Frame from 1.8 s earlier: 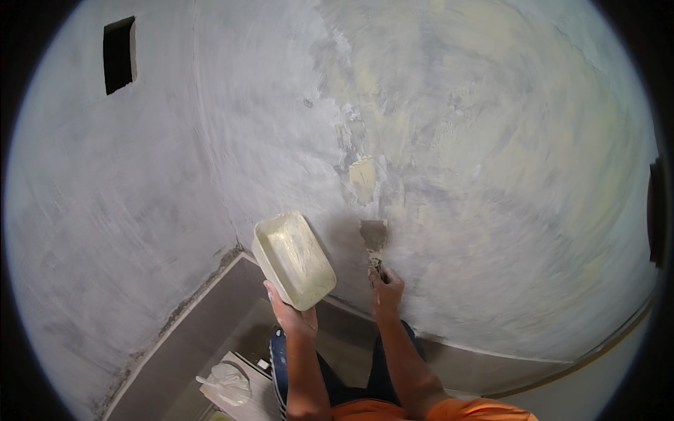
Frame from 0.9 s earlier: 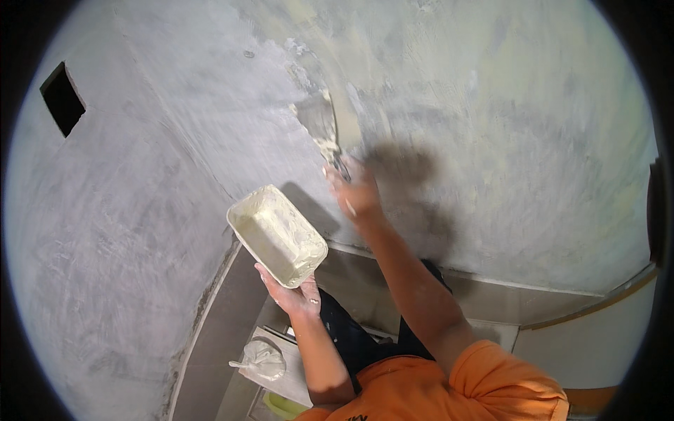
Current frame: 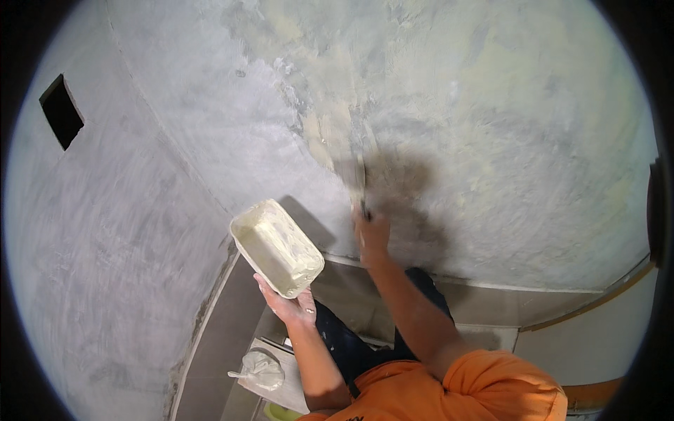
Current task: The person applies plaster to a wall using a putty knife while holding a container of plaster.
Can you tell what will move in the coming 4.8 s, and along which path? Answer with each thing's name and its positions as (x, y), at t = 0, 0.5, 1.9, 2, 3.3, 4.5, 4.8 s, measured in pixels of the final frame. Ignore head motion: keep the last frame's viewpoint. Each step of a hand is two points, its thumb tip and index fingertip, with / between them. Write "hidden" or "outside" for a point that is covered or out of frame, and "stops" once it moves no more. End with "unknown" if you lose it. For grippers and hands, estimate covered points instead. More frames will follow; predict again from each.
metal putty knife: (355, 184) (322, 149) (352, 230) (348, 217) (369, 234) (356, 209) (383, 229)
right hand: (352, 209)/(356, 218) (325, 181)/(327, 186) (358, 248)/(365, 256) (352, 237)/(358, 247) (373, 256)/(378, 262) (358, 234)/(359, 236) (386, 250)/(386, 257)

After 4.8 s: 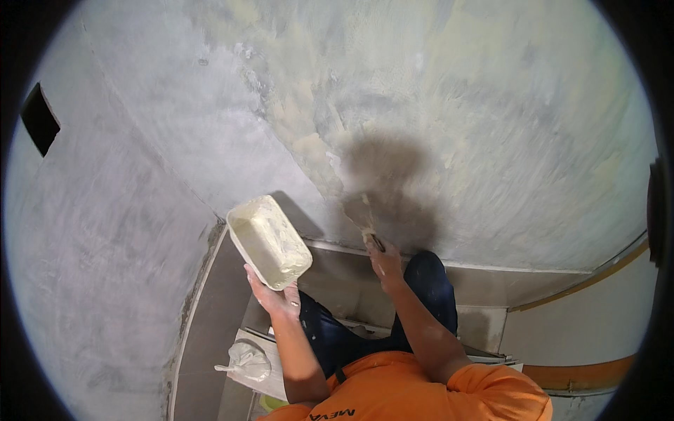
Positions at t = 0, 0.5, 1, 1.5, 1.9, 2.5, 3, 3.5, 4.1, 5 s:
metal putty knife: (364, 219) (368, 236) (336, 198) (363, 229) (354, 195) (350, 215) (333, 180) (367, 227) (379, 245) (348, 228)
right hand: (367, 239)/(367, 245) (367, 248)/(375, 252) (339, 223)/(335, 221) (365, 244)/(364, 253) (357, 215)/(361, 225) (352, 241)/(357, 234) (335, 202)/(342, 202) (370, 245)/(377, 245) (377, 255)/(382, 257) (344, 249)/(351, 258)

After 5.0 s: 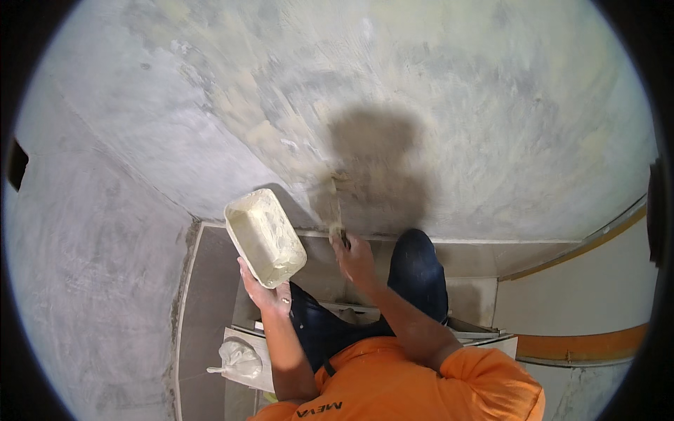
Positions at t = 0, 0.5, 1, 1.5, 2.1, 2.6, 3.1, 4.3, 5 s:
cream plastic plaster tub: (264, 238) (264, 240) (257, 235) (226, 244) (223, 246) (224, 262) (225, 270) (243, 180) (241, 178)
metal putty knife: (334, 216) (351, 251) (303, 230) (287, 253) (332, 240) (268, 290) (255, 298) (301, 163) (309, 206)
left hand: (239, 260)/(251, 242) (237, 263)/(249, 245) (235, 269)/(248, 241) (220, 280)/(221, 251) (204, 283)/(207, 253) (203, 297)/(211, 272) (204, 300)/(212, 274) (233, 218)/(251, 192) (235, 214)/(247, 189)
right hand: (332, 237)/(339, 246) (351, 260)/(356, 271) (321, 252)/(319, 239) (315, 275)/(308, 264) (353, 266)/(351, 244) (303, 301)/(294, 283) (287, 310)/(281, 300) (339, 179)/(322, 177) (326, 230)/(325, 209)

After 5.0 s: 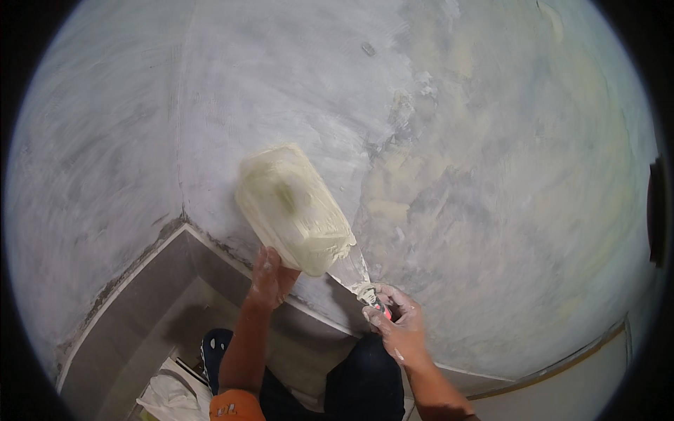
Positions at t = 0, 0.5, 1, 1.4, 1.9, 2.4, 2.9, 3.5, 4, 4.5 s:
cream plastic plaster tub: (293, 208) (274, 201) (262, 196) (264, 196) (246, 197) (255, 200) (260, 203) (262, 212) (269, 241) (295, 255)
metal putty knife: (358, 279) (380, 265) (353, 224) (351, 270) (338, 232) (335, 233) (332, 277) (338, 293) (337, 281) (329, 285)
left hand: (267, 246)/(287, 223) (258, 239)/(260, 218) (245, 235)/(251, 208) (249, 233)/(254, 211) (239, 239)/(242, 212) (239, 233)/(244, 213) (243, 236)/(250, 218) (245, 241)/(253, 223) (250, 274)/(265, 252) (265, 272)/(284, 258)
right hand: (368, 312)/(373, 289) (390, 302)/(382, 285) (359, 252)/(362, 244) (352, 291)/(348, 303) (340, 260)/(334, 273) (340, 260)/(330, 275) (336, 303)/(329, 309) (339, 308)/(336, 318) (338, 298)/(332, 303) (348, 317)/(351, 301)

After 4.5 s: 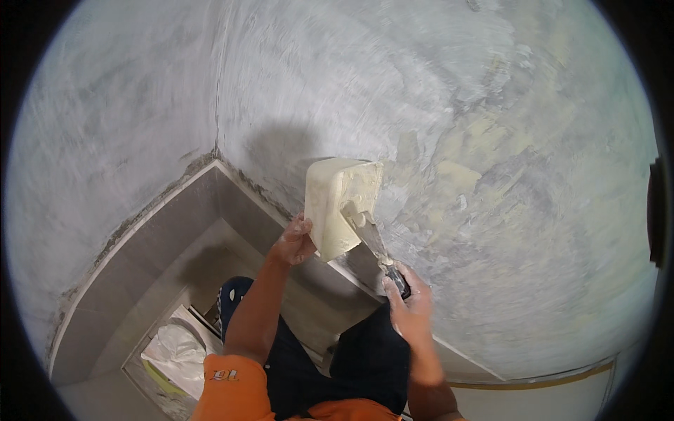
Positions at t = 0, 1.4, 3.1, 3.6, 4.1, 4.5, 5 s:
cream plastic plaster tub: (340, 205) (339, 202) (327, 185) (290, 142) (273, 150) (257, 158) (271, 151)
metal putty knife: (375, 244) (359, 235) (455, 91) (474, 35) (444, 123) (452, 107) (409, 153)
left hand: (305, 220)/(326, 208) (316, 225)/(323, 206) (301, 213)/(309, 207) (261, 201)/(290, 158) unknown
right hand: (389, 282)/(395, 266) (384, 267)/(363, 265) (505, 138)/(489, 105) (474, 72)/(458, 82) (433, 149)/(416, 163) (449, 132)/(429, 152) (400, 174)/(383, 185)

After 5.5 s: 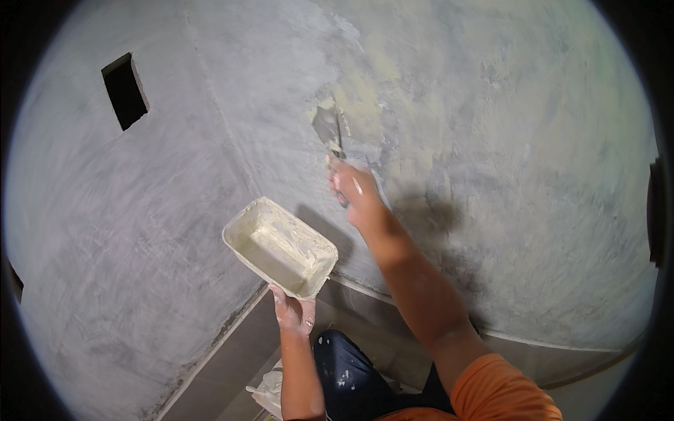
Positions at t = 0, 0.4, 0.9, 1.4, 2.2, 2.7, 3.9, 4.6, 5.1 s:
cream plastic plaster tub: (280, 247) (278, 250) (281, 249) (277, 249) (277, 254) (274, 266) (313, 274) (314, 293) (319, 288)
metal putty knife: (332, 140) (370, 218) (367, 163) (372, 126) (338, 137) (356, 222) (372, 272) (353, 262) (365, 262)
left hand: (268, 286)/(284, 258) (267, 287)/(281, 260) (268, 287)/(284, 258) (266, 289)/(279, 260) (266, 290)/(281, 263) (264, 298)/(277, 277) (307, 305)/(314, 284) (322, 325)/(322, 297) (321, 304)/(328, 283)
right hand: (331, 164)/(329, 178) (368, 235)/(365, 247) (369, 182)/(362, 202) (371, 155)/(365, 177) (341, 170)/(342, 187) (356, 240)/(362, 242) (389, 278)/(381, 310) (375, 268)/(371, 305) (385, 269)/(380, 300)

